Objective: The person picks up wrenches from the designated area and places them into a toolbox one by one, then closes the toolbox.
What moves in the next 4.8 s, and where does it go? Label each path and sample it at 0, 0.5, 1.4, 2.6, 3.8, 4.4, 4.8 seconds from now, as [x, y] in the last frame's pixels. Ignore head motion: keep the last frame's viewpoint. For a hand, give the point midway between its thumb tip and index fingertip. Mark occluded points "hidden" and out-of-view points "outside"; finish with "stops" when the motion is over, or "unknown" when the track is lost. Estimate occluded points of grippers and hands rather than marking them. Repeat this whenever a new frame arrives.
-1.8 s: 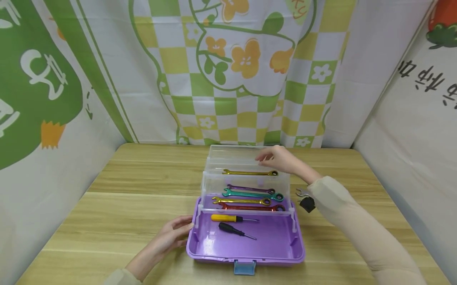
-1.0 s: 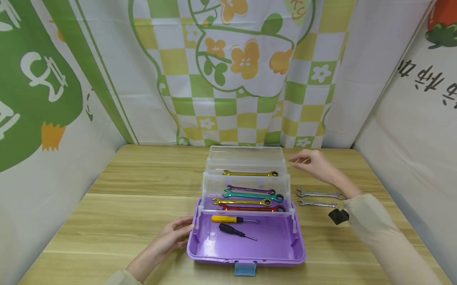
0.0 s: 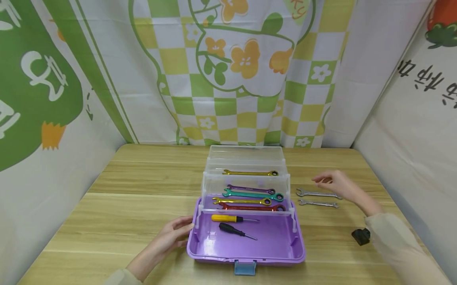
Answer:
small silver wrench: [318, 204] [318, 204] [315, 204] [314, 203] [313, 205] [313, 202] [314, 192]
right hand: [306, 181] [304, 192] [303, 201] [303, 202] [302, 205] [304, 201] [305, 192]

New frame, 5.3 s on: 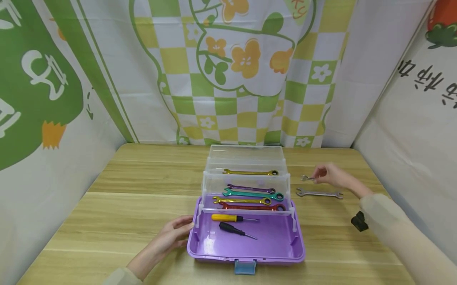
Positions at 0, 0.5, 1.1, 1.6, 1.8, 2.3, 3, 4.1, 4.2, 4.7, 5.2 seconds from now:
small silver wrench: [316, 179] [311, 169] [303, 162] [290, 156] [284, 156] [271, 156] [256, 161] [251, 167] stops
right hand: [305, 180] [301, 170] [293, 161] [281, 156] [276, 156] [263, 156] [249, 160] [244, 165] stops

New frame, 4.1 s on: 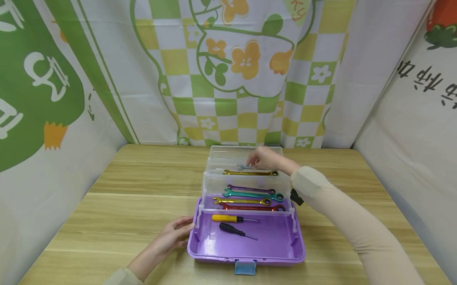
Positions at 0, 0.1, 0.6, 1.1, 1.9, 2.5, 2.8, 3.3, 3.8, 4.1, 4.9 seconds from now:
right hand: [244, 166] [244, 166] [244, 166] [244, 166] [247, 164] [261, 160] [272, 160] [288, 167] [299, 179] [304, 185] [304, 192]

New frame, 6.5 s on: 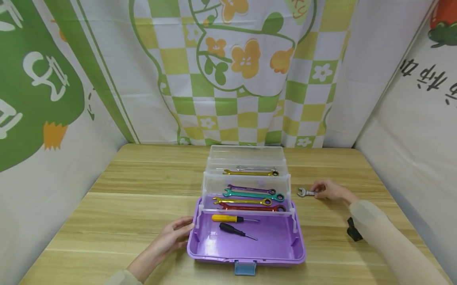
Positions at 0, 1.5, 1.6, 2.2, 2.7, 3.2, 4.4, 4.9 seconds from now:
large silver wrench: [316, 193] [315, 170] [314, 167] [299, 151] [277, 148] [260, 150] [247, 157] [248, 157]
right hand: [305, 193] [305, 171] [304, 168] [290, 152] [269, 148] [250, 150] [240, 156] [240, 157]

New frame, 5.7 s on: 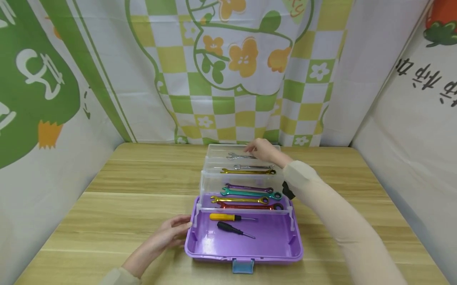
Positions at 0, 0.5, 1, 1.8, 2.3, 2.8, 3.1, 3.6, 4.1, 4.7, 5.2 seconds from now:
left hand: [187, 218] [184, 215] [181, 195] [189, 176] [194, 177] [196, 180] [196, 180] [196, 178] [194, 175] [192, 175] [191, 179]
right hand: [241, 151] [251, 150] [272, 155] [286, 168] [279, 176] [276, 179] [276, 180] [277, 179] [280, 174] [284, 174] [288, 179]

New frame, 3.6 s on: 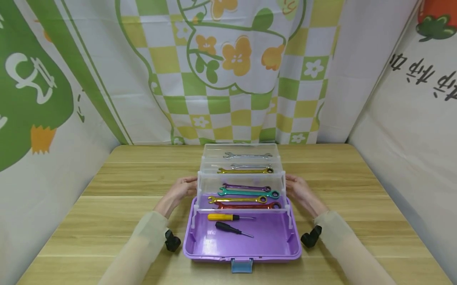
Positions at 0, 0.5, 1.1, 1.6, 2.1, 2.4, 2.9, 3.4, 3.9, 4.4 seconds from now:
clear toolbox lid with purple handle: [241, 161] [241, 156] [242, 157] [242, 160] [242, 169] [242, 184] [242, 205] [242, 215] [242, 220] [242, 222]
left hand: [193, 179] [191, 175] [189, 176] [187, 180] [180, 181] [177, 185] [180, 201] [181, 213] [182, 221] [181, 223]
right hand: [274, 177] [277, 172] [280, 173] [284, 177] [294, 180] [293, 186] [291, 201] [292, 215] [291, 224] [290, 228]

